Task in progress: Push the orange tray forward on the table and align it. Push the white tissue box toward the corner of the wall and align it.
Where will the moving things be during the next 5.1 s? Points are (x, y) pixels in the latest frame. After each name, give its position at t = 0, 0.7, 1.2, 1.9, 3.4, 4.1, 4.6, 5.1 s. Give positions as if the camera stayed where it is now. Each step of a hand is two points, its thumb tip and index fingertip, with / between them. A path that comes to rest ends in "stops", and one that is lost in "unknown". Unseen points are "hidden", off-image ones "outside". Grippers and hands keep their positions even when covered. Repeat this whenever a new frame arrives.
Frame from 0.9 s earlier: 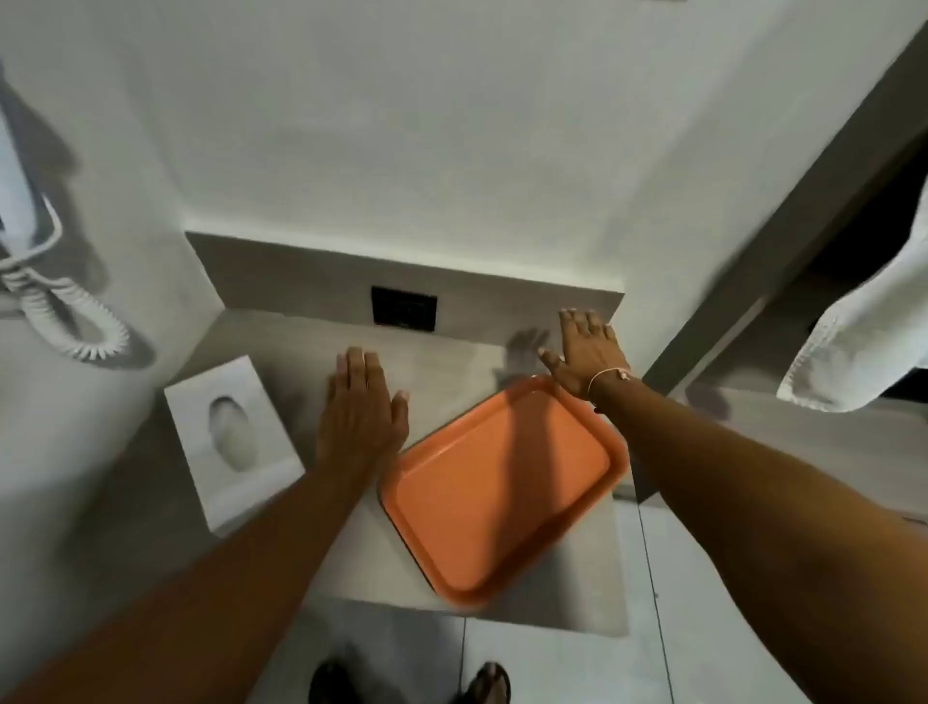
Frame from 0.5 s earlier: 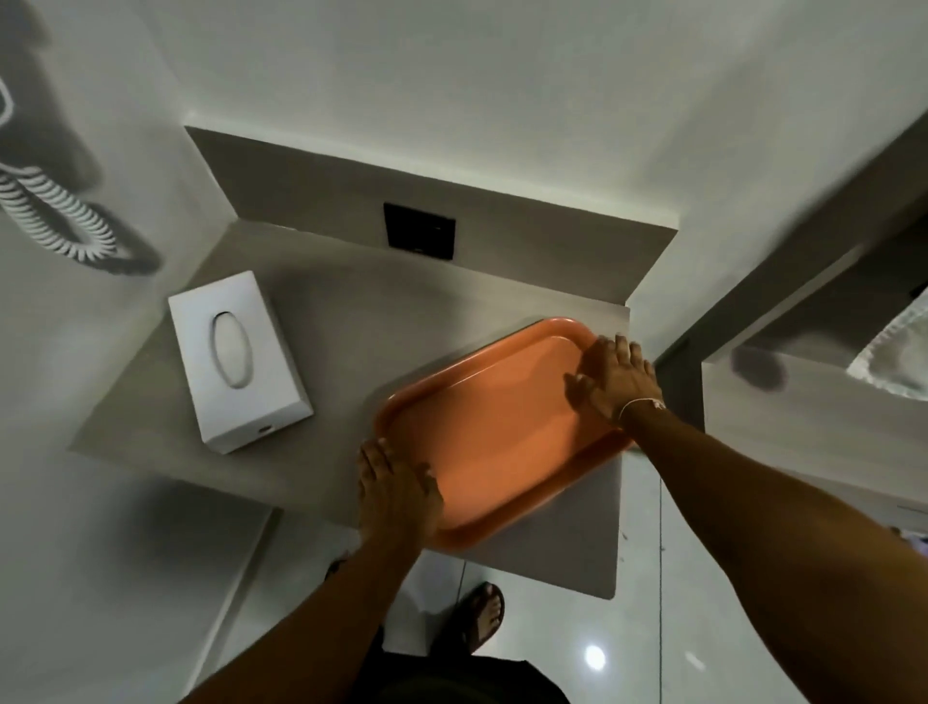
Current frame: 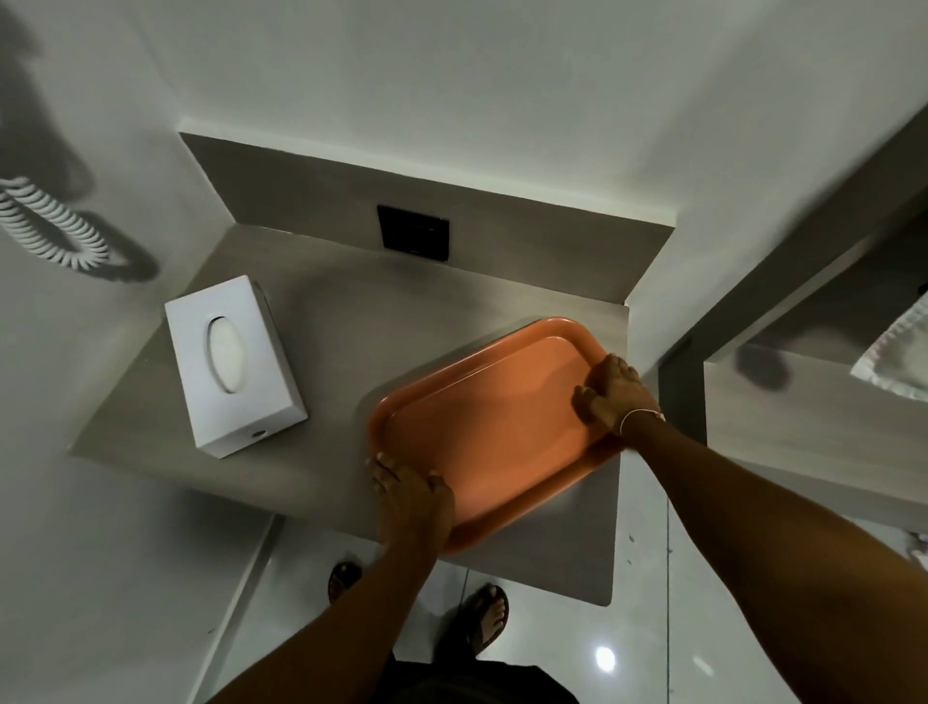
orange tray: (497, 433) (474, 375) (461, 338) (462, 335) (474, 332) stops
white tissue box: (232, 361) (232, 361) (232, 361) (232, 361) (233, 363) (238, 323) (237, 291) (217, 280)
left hand: (431, 473)/(376, 456) (385, 368)/(366, 354) (378, 309)/(376, 301) (383, 415)/(375, 376) (207, 380)/(173, 358) (188, 326)/(176, 299) (195, 273)/(188, 265) (171, 384)/(154, 366)
right hand: (574, 391)/(600, 369) (582, 365)/(583, 366) (569, 354)/(567, 352) (487, 421)/(514, 388) (245, 353)/(262, 315) (246, 343)/(267, 293) (223, 318)/(259, 268) (230, 374)/(213, 329)

